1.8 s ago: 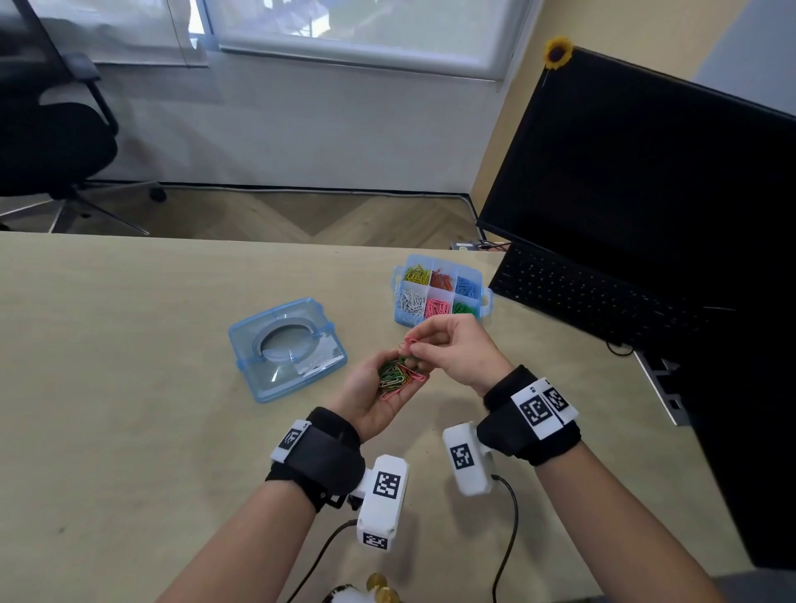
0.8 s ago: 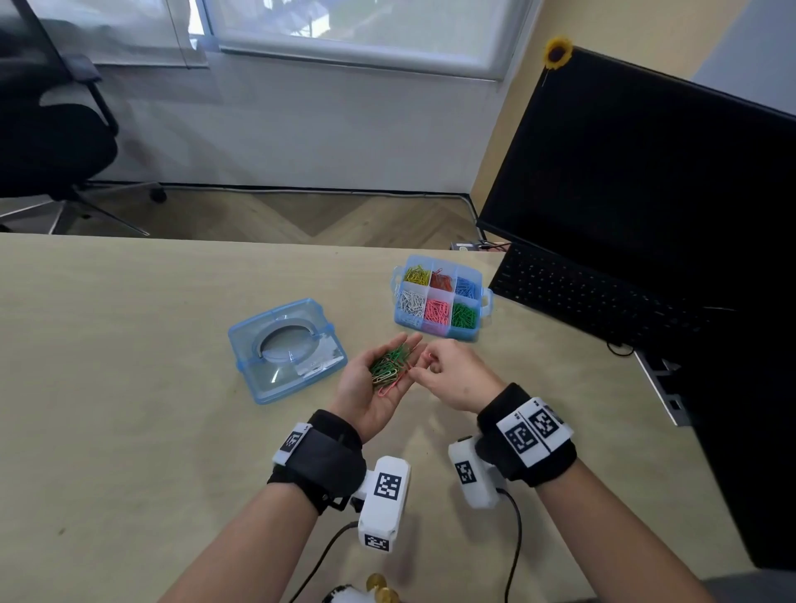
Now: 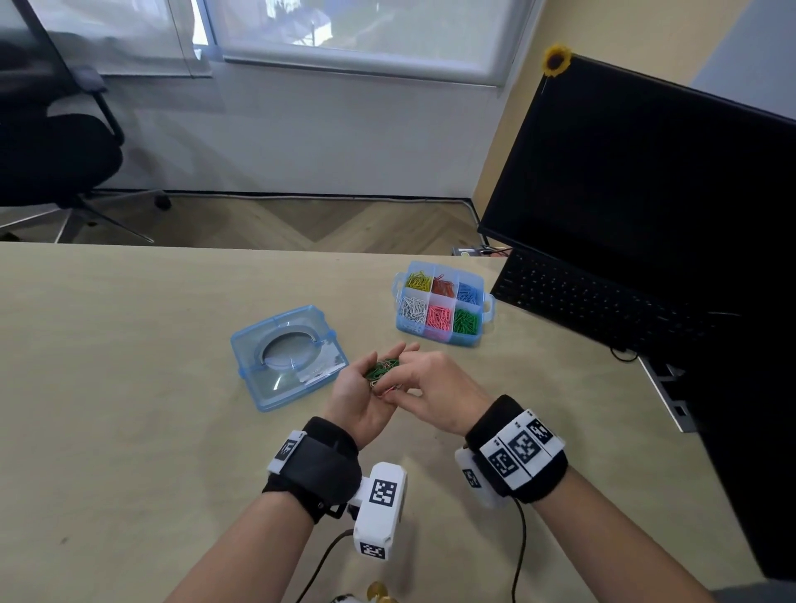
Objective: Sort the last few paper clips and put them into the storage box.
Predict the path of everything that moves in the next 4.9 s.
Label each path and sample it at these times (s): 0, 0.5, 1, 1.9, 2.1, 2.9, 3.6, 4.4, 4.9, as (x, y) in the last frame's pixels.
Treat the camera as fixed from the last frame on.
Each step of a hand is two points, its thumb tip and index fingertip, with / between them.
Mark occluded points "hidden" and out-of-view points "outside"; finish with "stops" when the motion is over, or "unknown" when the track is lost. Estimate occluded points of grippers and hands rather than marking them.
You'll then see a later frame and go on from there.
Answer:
handful of mixed-colour paper clips: (381, 370) (374, 381) (359, 391) (372, 436) (374, 429) (373, 432) (381, 425) (333, 413) (335, 419)
left hand: (378, 353)/(412, 347) (376, 361)/(388, 358) (363, 374)/(373, 370) (360, 403)/(401, 415) (367, 407)/(400, 416) (387, 401)/(407, 413) (391, 405)/(401, 399) (345, 398)/(349, 396) (343, 400)/(356, 396)
right hand: (385, 396)/(375, 388) (406, 344)/(410, 351) (446, 309)/(438, 308) (367, 441)/(359, 426) (368, 440)/(360, 423) (381, 429)/(398, 408) (402, 399)/(407, 393) (441, 427)/(436, 442) (436, 473)/(445, 481)

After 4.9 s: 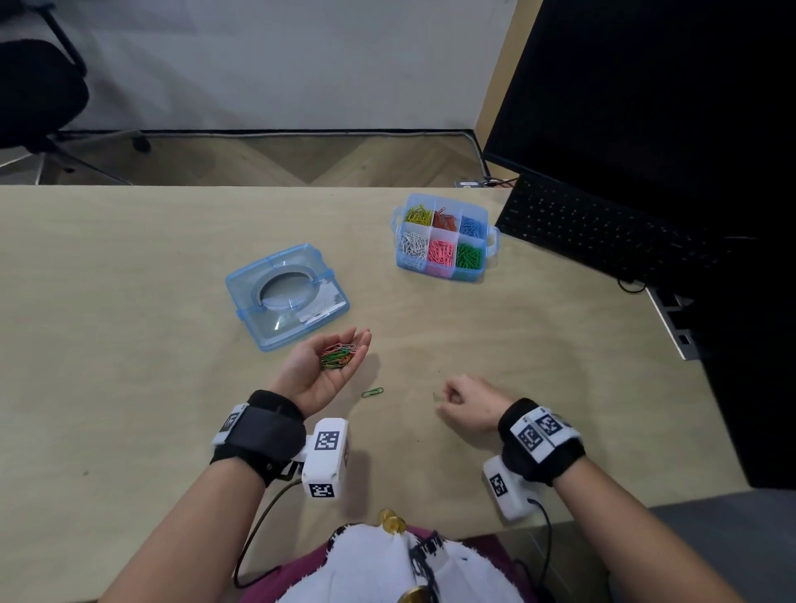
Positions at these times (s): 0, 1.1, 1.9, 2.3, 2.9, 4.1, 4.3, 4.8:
handful of mixed-colour paper clips: (337, 356) hidden (383, 324) (412, 332) (411, 334) (387, 314) stops
right hand: (439, 404)/(449, 411) (412, 326)/(421, 343) (437, 292)/(423, 284) (403, 335)/(396, 315) (447, 293)/(441, 286) (403, 293)/(399, 290) (403, 297)/(403, 286) (411, 295)/(413, 300)

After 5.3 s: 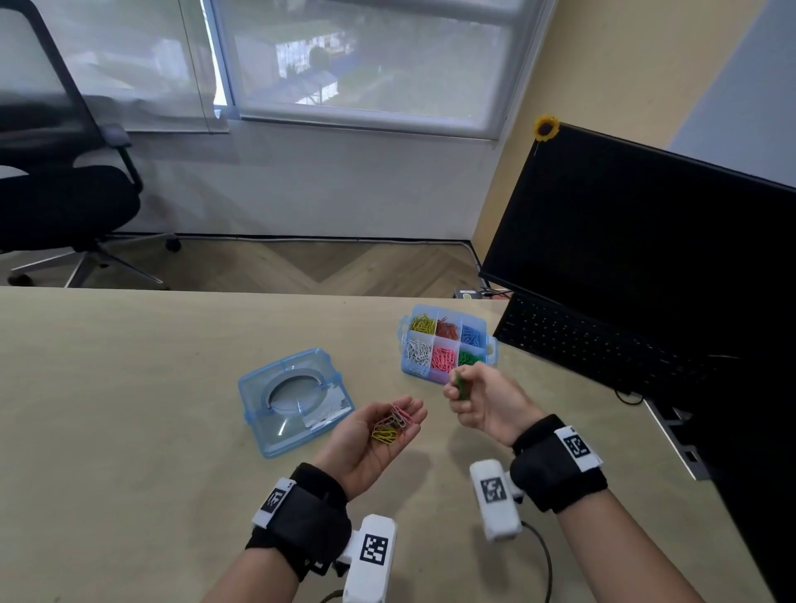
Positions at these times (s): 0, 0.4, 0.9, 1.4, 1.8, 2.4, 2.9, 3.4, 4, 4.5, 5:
handful of mixed-colour paper clips: (389, 426) (393, 422) (399, 431) (387, 425) (369, 424) (373, 409) (365, 413) (383, 409) (379, 408) (374, 414) (368, 419)
left hand: (393, 407)/(415, 405) (391, 405)/(418, 401) (402, 409)/(431, 410) (388, 406)/(418, 401) (371, 405)/(396, 398) (362, 389)/(391, 385) (370, 395)/(389, 390) (374, 394)/(402, 386) (373, 391)/(400, 384) (371, 395)/(390, 390) (368, 403)/(381, 394)
right hand: (459, 376)/(456, 381) (473, 345)/(474, 348) (409, 417)/(412, 408) (426, 395)/(428, 390) (436, 359)/(439, 355) (379, 384)/(374, 376) (371, 412)/(364, 402) (421, 350)/(423, 367) (385, 401)/(375, 391) (398, 369)/(401, 377) (444, 351)/(438, 346)

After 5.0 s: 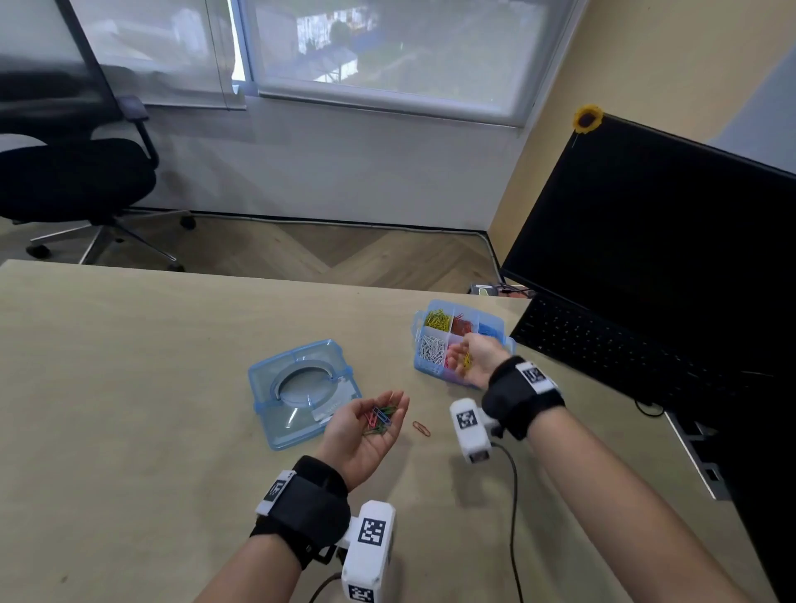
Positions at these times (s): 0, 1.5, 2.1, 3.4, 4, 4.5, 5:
handful of mixed-colour paper clips: (379, 419) (367, 426) (402, 418) (418, 431) (408, 421) (401, 417) (400, 423)
left hand: (381, 402)/(394, 395) (367, 407)/(390, 399) (396, 407)/(424, 396) (415, 426)/(440, 409) (410, 422)/(429, 405) (405, 403)/(428, 395) (403, 401)/(428, 403)
right hand: (461, 351)/(455, 347) (459, 329)/(457, 328) (398, 428)/(398, 400) (400, 447)/(408, 417) (414, 418)/(415, 415) (400, 422)/(398, 407) (404, 409)/(403, 405)

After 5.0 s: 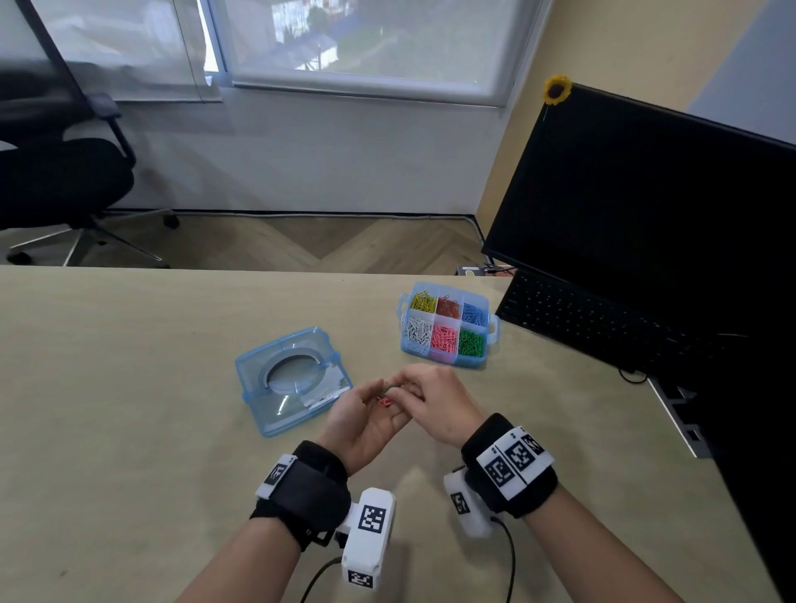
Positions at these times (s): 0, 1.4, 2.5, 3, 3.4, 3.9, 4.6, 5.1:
blue compartment storage box: (446, 324) (446, 324) (446, 324) (446, 326) (441, 347) (418, 441) (424, 459) (424, 459)
translucent blue box lid: (294, 379) (294, 379) (294, 379) (294, 379) (296, 377) (305, 382) (412, 418) (419, 428)
left hand: (387, 381)/(412, 381) (399, 369)/(414, 377) (434, 321)/(445, 318) (306, 373)/(298, 365) (323, 399)/(242, 387) (333, 436)/(290, 347) (421, 484)/(400, 376) (403, 427)/(373, 381)
right hand: (388, 387)/(388, 384) (490, 323)/(481, 341) (499, 319)/(490, 311) (474, 349)/(497, 342) (478, 373)/(485, 370) (470, 460)/(476, 456) (450, 409)/(453, 414) (461, 435)/(464, 415)

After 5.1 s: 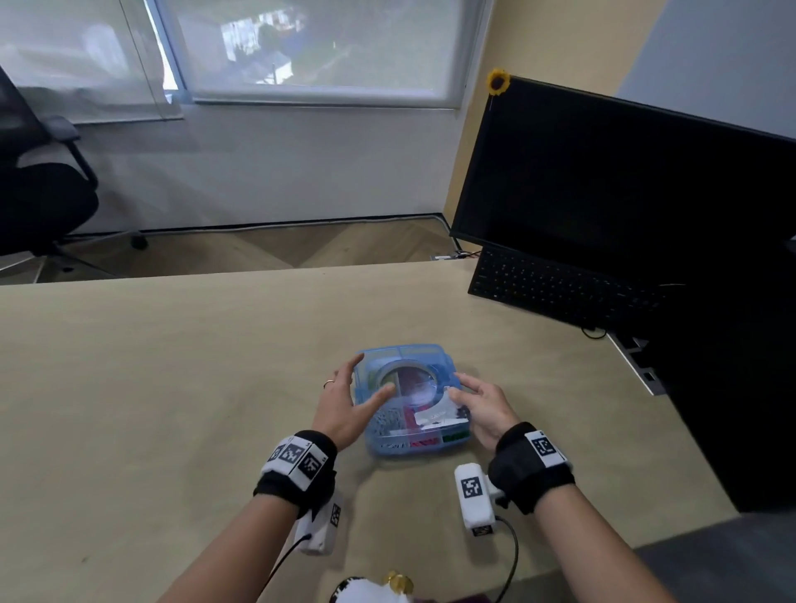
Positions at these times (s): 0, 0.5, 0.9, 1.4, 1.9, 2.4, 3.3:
blue compartment storage box: (412, 409) (412, 409) (412, 409) (412, 409) (412, 409) (417, 400) (399, 391)
left hand: (395, 387)/(363, 354) (382, 408)/(363, 383) (382, 398)/(356, 378) (389, 405)/(361, 389) (384, 402)/(369, 398) (377, 390)/(369, 406) (358, 390)/(348, 363)
right hand: (447, 393)/(448, 377) (461, 394)/(460, 383) (464, 391)/(459, 376) (459, 393)/(476, 376) (453, 399)/(466, 391) (458, 393)/(463, 392) (433, 389)/(445, 370)

